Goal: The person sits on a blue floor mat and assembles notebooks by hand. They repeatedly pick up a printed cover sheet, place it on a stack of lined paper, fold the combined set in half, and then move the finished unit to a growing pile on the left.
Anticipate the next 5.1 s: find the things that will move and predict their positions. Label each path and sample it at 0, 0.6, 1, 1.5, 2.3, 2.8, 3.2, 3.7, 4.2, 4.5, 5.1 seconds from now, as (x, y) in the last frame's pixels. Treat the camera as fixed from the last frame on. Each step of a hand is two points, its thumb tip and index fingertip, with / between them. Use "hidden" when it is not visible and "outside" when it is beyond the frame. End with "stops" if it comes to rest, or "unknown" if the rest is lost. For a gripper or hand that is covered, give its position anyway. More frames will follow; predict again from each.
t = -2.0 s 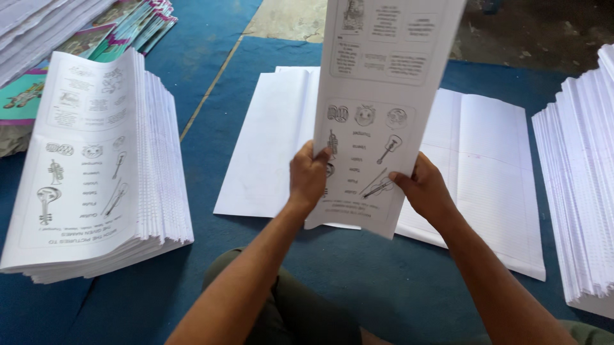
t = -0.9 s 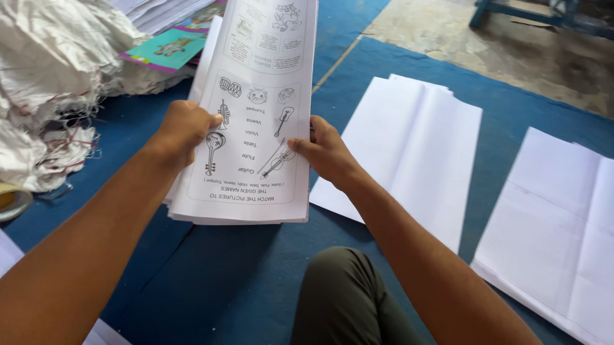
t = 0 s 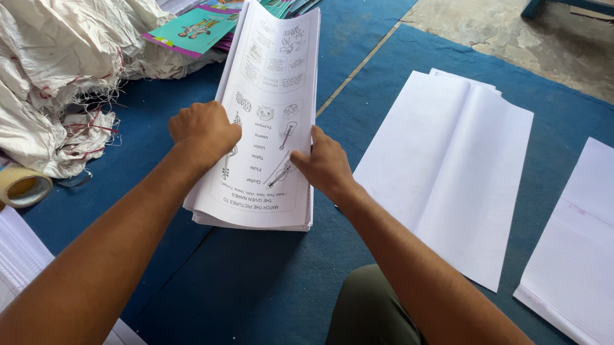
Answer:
folded notebook set with printed cover: (267, 109) (262, 110) (262, 111) (253, 104) stops
large creased lined sheet: (587, 235) (587, 235) (587, 235) (587, 235) (587, 235) (587, 235) (597, 251) (595, 251) (595, 252) (593, 251) (587, 249)
left hand: (229, 131)/(215, 127) (233, 133)/(231, 133) (230, 134)/(222, 132) (316, 112)/(311, 90) (456, 236)/(449, 225) (464, 272)/(464, 259) (469, 268)/(463, 260) (471, 271)/(464, 264) (472, 262)/(473, 261) (482, 256)/(485, 255) (497, 250)/(485, 266)
right hand: (293, 154)/(307, 139) (289, 155)/(317, 130) (289, 151)/(305, 131) (371, 169)/(374, 170) (488, 274)/(497, 265) (490, 301)/(498, 294) (487, 304)/(497, 295) (492, 293)/(495, 293) (497, 286)/(505, 295) (507, 278)/(518, 294) (509, 289)/(519, 273)

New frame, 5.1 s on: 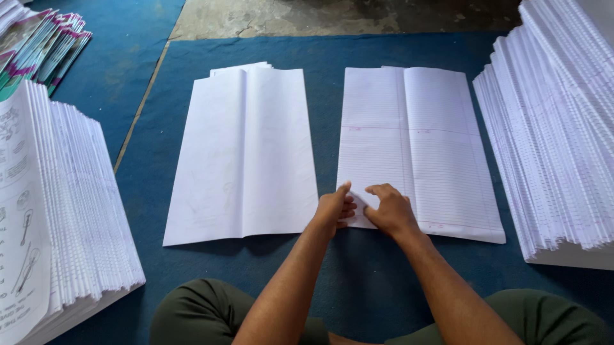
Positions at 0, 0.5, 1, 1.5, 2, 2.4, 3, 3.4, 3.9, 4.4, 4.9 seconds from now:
large creased lined sheet: (411, 142) (405, 144) (404, 144) (401, 145) (402, 145) (403, 145) (400, 146) (399, 146) (400, 147) (381, 151) (377, 151)
folded bundle of lined paper: hidden outside outside outside outside outside outside outside (505, 53) (467, 141) (460, 145)
left hand: (347, 185)/(353, 200) (346, 198)/(342, 203) (343, 197)/(335, 204) (340, 200)/(334, 205) (340, 199)/(336, 206) (341, 200)/(337, 206) (340, 199)/(336, 206) (339, 199)/(335, 205) (340, 200)/(337, 206) (341, 204)/(338, 210) (339, 207)/(335, 213)
right hand: (367, 209)/(369, 191) (412, 168)/(417, 150) (539, 101)/(578, 76) (609, 100)/outside (577, 119)/outside (600, 129)/outside (596, 146)/outside (563, 128)/(595, 91) (477, 83)/(485, 69) (469, 142)/(471, 132) (471, 156)/(475, 148)

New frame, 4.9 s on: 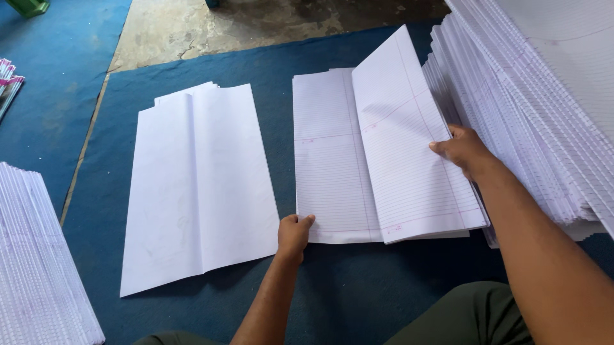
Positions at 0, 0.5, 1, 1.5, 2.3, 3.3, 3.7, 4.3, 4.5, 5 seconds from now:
large creased lined sheet: (341, 153) (338, 153) (338, 152) (339, 152) (338, 152) (339, 152) (356, 138) (395, 137) (393, 146) (395, 146)
left hand: (311, 216)/(310, 222) (309, 219)/(309, 224) (309, 218)/(308, 224) (309, 218)/(309, 224) (309, 217)/(309, 222) (310, 214)/(310, 218) (366, 192)/(369, 196) (424, 196)/(417, 207) (365, 186)/(365, 192) (363, 200)/(362, 197)
right hand: (431, 145)/(435, 136) (433, 153)/(437, 145) (432, 157)/(435, 149) (433, 158)/(436, 151) (436, 160)/(444, 154) (436, 163)/(443, 156) (433, 163)/(438, 156) (429, 164)/(430, 157) (429, 163)/(429, 156) (432, 161)/(429, 152)

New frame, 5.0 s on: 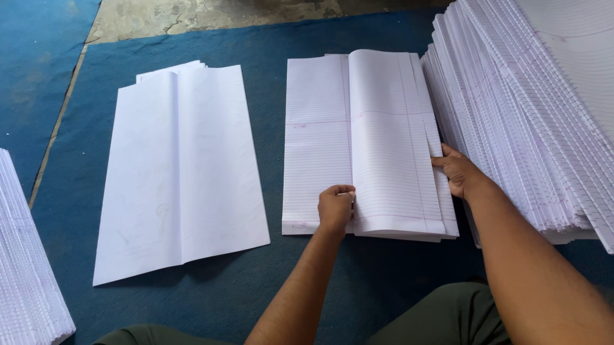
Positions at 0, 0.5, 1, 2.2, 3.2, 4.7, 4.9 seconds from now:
large creased lined sheet: (389, 139) (387, 140) (386, 143) (382, 141) (361, 120) (260, 151) (260, 151)
folded bundle of lined paper: (401, 141) (392, 142) (388, 144) (384, 142) (361, 120) (260, 151) (260, 151)
printed cover sheet with blank inside: (178, 163) (178, 163) (178, 163) (178, 163) (178, 163) (193, 159) (189, 161)
left hand: (353, 193)/(352, 189) (353, 194)/(352, 195) (357, 197)/(355, 202) (364, 199)/(358, 202) (310, 183)/(311, 192) (143, 244)/(138, 245) (138, 243)/(136, 246)
right hand: (425, 156)/(422, 147) (421, 151)/(419, 152) (407, 168)/(431, 161) (403, 161)/(422, 162) (384, 144)/(386, 136) (284, 179)/(286, 172) (283, 180)/(285, 172)

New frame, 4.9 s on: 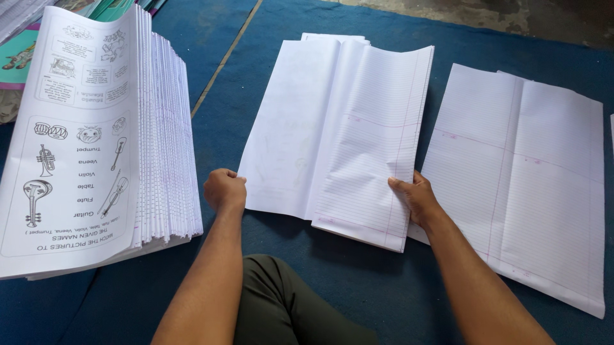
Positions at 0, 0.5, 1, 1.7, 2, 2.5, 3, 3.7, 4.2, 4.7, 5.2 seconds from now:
printed cover sheet with blank inside: (317, 127) (316, 127) (317, 127) (316, 128) (316, 128) (316, 125) (347, 111) (367, 123) stops
left hand: (241, 180)/(239, 182) (251, 175)/(245, 178) (243, 165)/(239, 171) (241, 185)/(238, 181) (238, 182)/(235, 178) (259, 152)/(253, 165) (340, 139)/(347, 153) (319, 163)/(322, 170) (322, 165)/(325, 170) (324, 165)/(328, 171) (332, 166)/(333, 172)
right hand: (389, 179)/(390, 172) (389, 179)/(391, 173) (389, 180)/(390, 173) (388, 179)/(389, 173) (389, 180)/(390, 173) (389, 179)/(390, 172) (389, 168)/(389, 160) (398, 164)/(397, 151) (401, 160)/(399, 148) (398, 154)/(392, 147) (394, 152)/(385, 152)

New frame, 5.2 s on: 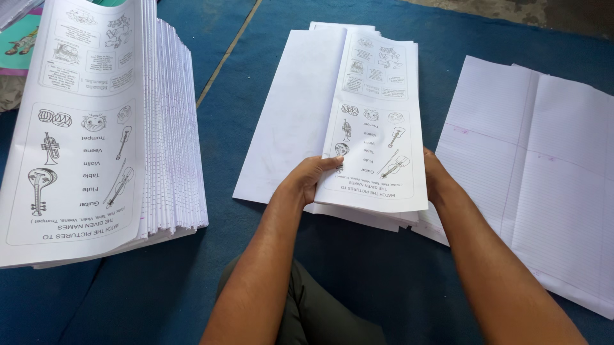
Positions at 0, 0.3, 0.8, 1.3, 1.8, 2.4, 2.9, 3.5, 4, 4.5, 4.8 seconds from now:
printed cover sheet with blank inside: (374, 118) (372, 125) (373, 121) (378, 128) (387, 125) (426, 95) (472, 81) (492, 78) (491, 79) (490, 78) (481, 79)
left hand: (338, 159)/(338, 166) (337, 172)/(330, 175) (341, 163)/(343, 169) (347, 176)/(346, 181) (337, 160)/(345, 158) (375, 69)/(380, 70) (410, 76)/(422, 70) (416, 105)/(423, 99) (416, 111)/(419, 115) (413, 128)/(412, 124) (392, 147)/(398, 136)
right hand: (401, 147)/(392, 146) (392, 154)/(394, 154) (414, 138)/(407, 156) (399, 163)/(402, 162) (412, 165)/(411, 150) (448, 163)/(444, 150) (503, 117)/(517, 100) (504, 127)/(529, 95) (496, 135)/(507, 116) (482, 146)/(492, 129) (474, 154)/(480, 142)

